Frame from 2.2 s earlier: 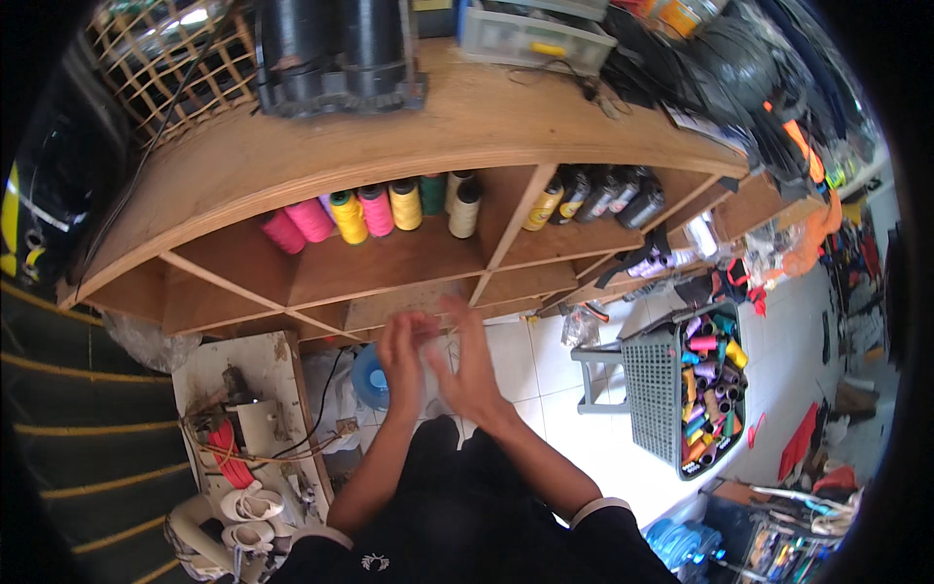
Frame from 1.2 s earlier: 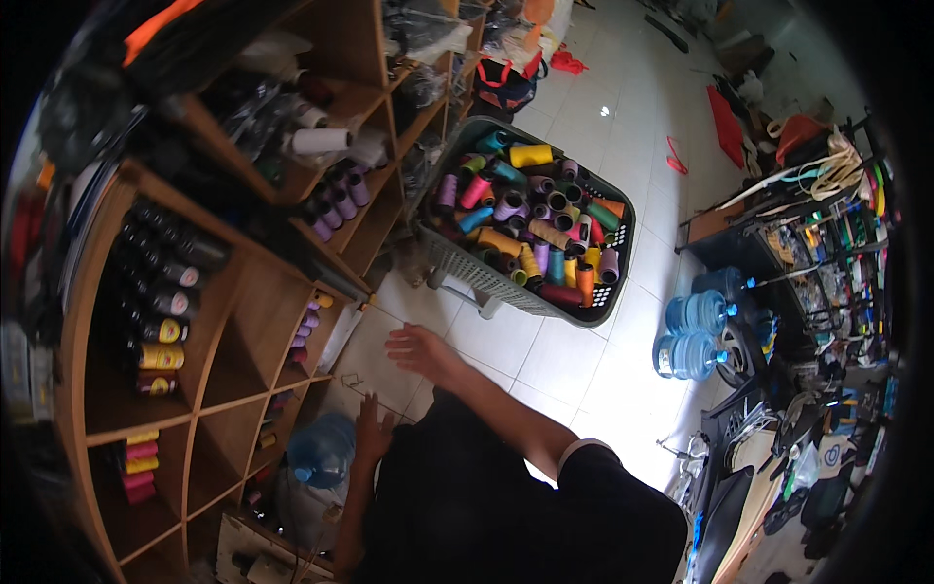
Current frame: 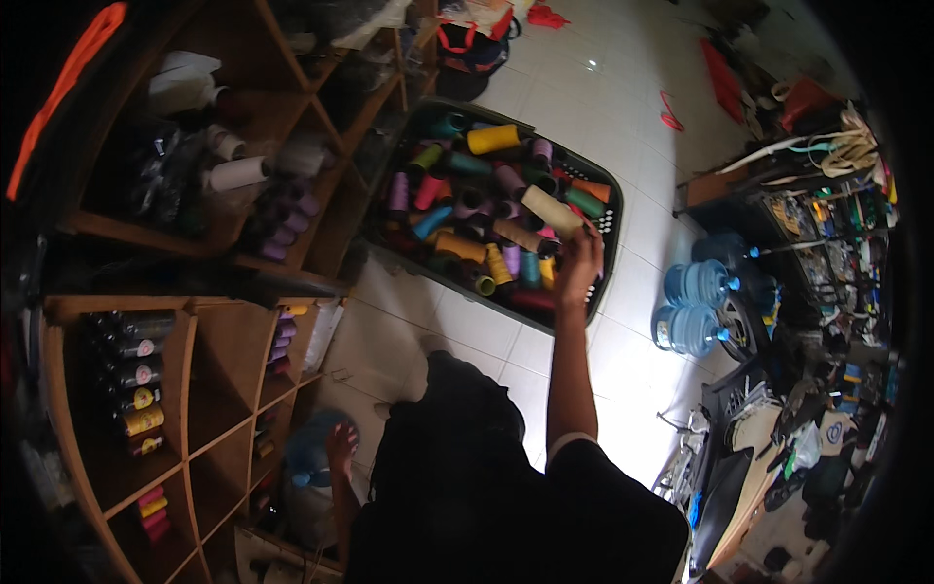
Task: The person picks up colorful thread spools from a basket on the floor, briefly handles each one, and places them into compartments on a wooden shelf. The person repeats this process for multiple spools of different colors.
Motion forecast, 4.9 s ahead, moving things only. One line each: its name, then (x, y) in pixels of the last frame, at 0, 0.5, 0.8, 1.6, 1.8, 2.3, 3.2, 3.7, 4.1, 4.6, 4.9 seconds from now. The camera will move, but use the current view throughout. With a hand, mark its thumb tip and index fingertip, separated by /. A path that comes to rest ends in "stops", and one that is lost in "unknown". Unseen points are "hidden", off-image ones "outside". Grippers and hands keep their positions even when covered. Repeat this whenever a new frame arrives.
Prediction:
cream thread spool: (552, 212) (347, 303) (293, 357) (267, 372) (271, 371) (272, 384) (257, 403) (285, 404) (249, 388) (250, 385) (241, 379)
left hand: (343, 423)/(346, 423) (352, 337)/(353, 281) (275, 385)/(302, 309) (237, 380)/(265, 349) (240, 383)/(267, 360) (234, 386)/(269, 356) (231, 422)/(264, 377) (321, 403)/(275, 379) (280, 391)/(225, 379) (246, 413)/(238, 382) (226, 405)/(233, 370)
right hand: (579, 231)/(580, 220) (409, 336)/(389, 310) (367, 363)/(363, 314) (284, 375)/(291, 359) (283, 378)/(295, 369) (299, 376)/(306, 376) (295, 363)/(306, 363) (284, 372)/(295, 351) (280, 381)/(291, 371) (282, 379)/(294, 371) (292, 401)/(265, 368)

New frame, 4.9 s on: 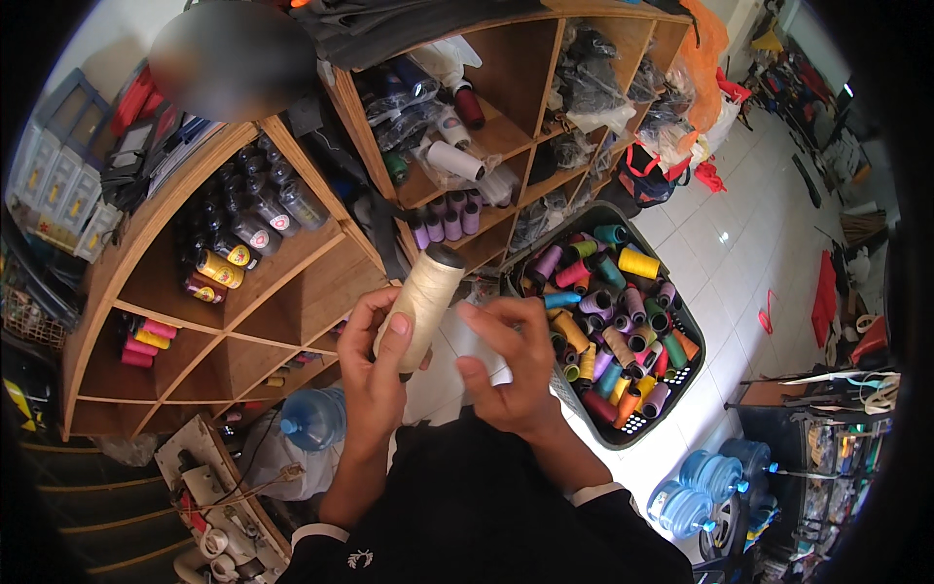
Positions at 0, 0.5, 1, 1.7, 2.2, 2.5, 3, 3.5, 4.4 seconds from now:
cream thread spool: (422, 308) (438, 307) (437, 305) (426, 315) (437, 314) (433, 304) (385, 314) (206, 382) (159, 321)
left hand: (400, 317)/(410, 298) (409, 339)/(405, 291) (427, 340)/(410, 297) (435, 352)/(412, 344) (439, 350)/(404, 343) (434, 343)/(390, 329) (423, 350)/(402, 314) (274, 383)/(252, 369) (192, 324)/(181, 311)
right hand: (464, 350)/(470, 312) (464, 358)/(470, 297) (472, 355)/(472, 295) (475, 355)/(467, 320) (489, 347)/(498, 331) (481, 336)/(491, 299) (433, 331)/(432, 288) (284, 397)/(270, 374) (192, 343)/(201, 312)

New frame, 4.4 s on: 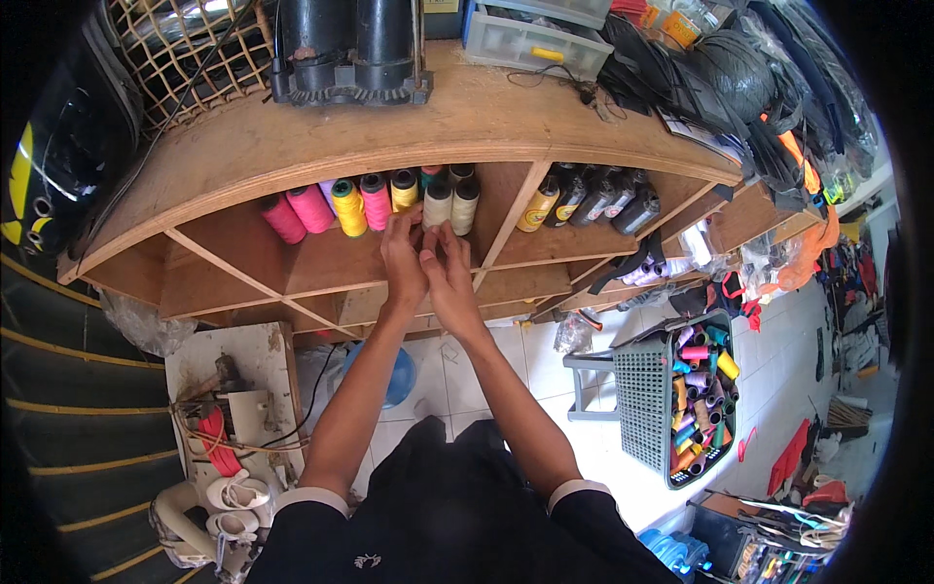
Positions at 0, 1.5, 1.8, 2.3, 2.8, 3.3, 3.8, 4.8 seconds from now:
left hand: (429, 229)/(425, 206) (429, 260)/(438, 237) (421, 255)/(426, 234) (352, 248)/(351, 235) (349, 242)/(349, 232) (372, 327)/(395, 317) (508, 336)/(529, 349) (501, 397)/(494, 399)
right hand: (424, 253)/(446, 223) (442, 284)/(456, 239) (436, 277)/(451, 238) (371, 277)/(381, 236) (369, 278)/(374, 238) (386, 381)/(386, 338) (542, 401)/(543, 397) (687, 428)/(682, 433)

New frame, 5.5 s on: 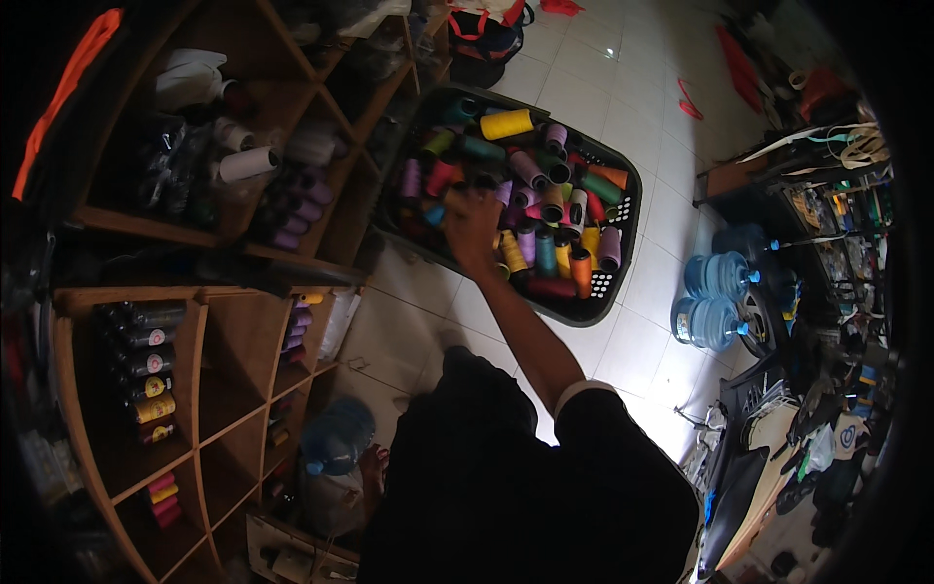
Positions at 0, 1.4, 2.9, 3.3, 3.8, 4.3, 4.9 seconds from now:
large lavender thread spool: (412, 178) (347, 215) (177, 490) (192, 539) (184, 549) (176, 544) (181, 535)
tan thread spool: (461, 201) hidden (424, 262) stops
left hand: (373, 444)/(376, 444) outside outside/(236, 580) (229, 541)/(213, 522) (222, 545)/(201, 534) (202, 553)/(196, 524) (191, 541)/(196, 498)
right hand: (450, 211)/(464, 192) (385, 242)/(380, 202) (240, 495)/(195, 461) (240, 532)/(204, 511) (207, 533)/(198, 523) (200, 512)/(202, 505) (216, 519)/(219, 515)

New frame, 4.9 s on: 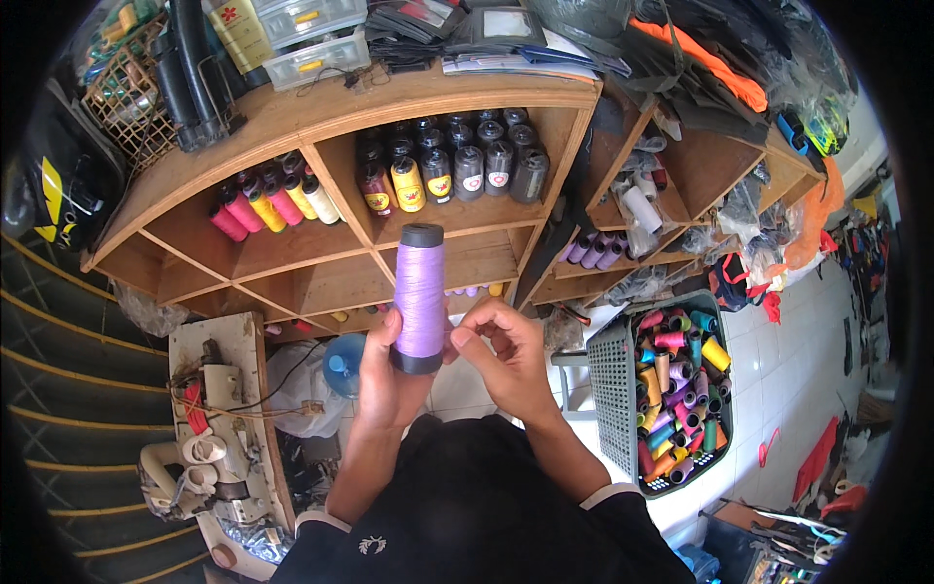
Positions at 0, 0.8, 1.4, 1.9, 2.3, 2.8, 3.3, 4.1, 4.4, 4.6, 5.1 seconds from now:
large lavender thread spool: (419, 298) (368, 298) (266, 268) (249, 222) (255, 217) (253, 223) stops
left hand: (384, 308)/(432, 294) (402, 323)/(386, 296) (286, 283)/(270, 270) (260, 234)/(253, 223) (266, 232)/(259, 224) (261, 256)/(261, 245) (267, 261)/(268, 246) (338, 343)/(364, 336) (347, 339)/(386, 341) (378, 362)/(384, 363) (398, 430)/(395, 434)
right hand: (453, 337)/(459, 338) (412, 347)/(409, 303) (291, 301)/(292, 266) (253, 258)/(266, 220) (254, 258)/(272, 219) (278, 276)/(271, 248) (280, 278)/(276, 247) (317, 370)/(311, 339) (451, 381)/(466, 373) (505, 405)/(513, 401) (638, 434)/(649, 436)

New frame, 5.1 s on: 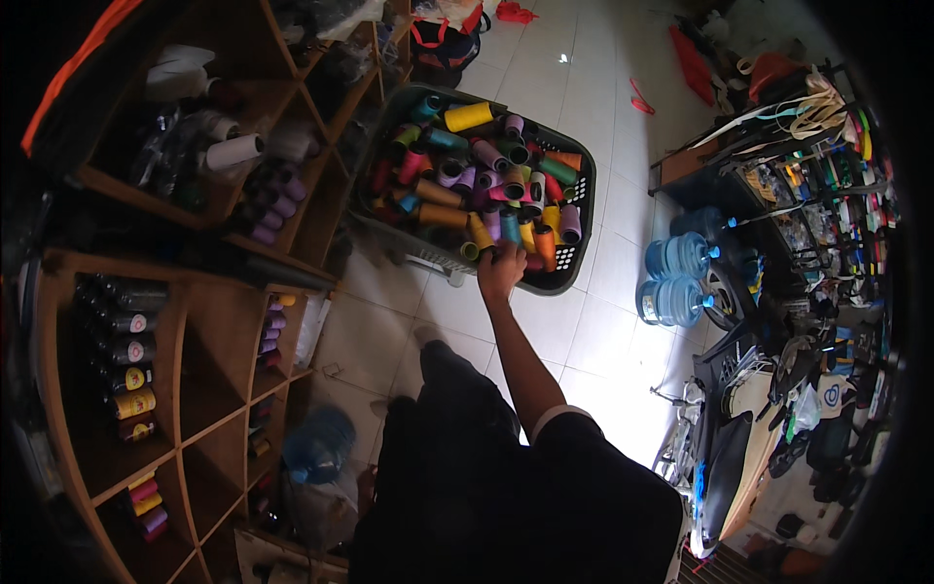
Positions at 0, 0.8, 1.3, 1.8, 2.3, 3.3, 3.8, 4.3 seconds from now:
slim lavender thread spool: (492, 223) (501, 225) (544, 222) (551, 195) stops
mustard yellow thread spool: (479, 231) (479, 231) (479, 231) (479, 231) (517, 219) hidden hidden hidden
dark red thread spool: (520, 263) (520, 263) (520, 263) (520, 263) (520, 263) (520, 263) (485, 217) (493, 194)
left hand: (369, 463)/(375, 465) (376, 450)/(379, 449) (360, 421)/(362, 422) (370, 434)/(371, 436) (372, 433)/(374, 436) (366, 429)/(368, 431) (408, 279)/(397, 260) (466, 199)/(456, 176)
right hand: (490, 254)/(502, 242) (512, 232)/(519, 233) (574, 229)/(575, 234) (481, 243)/(502, 229) (536, 220)/(549, 221) (451, 250)/(454, 229) (516, 210)/(519, 204) (544, 192)/(529, 182)

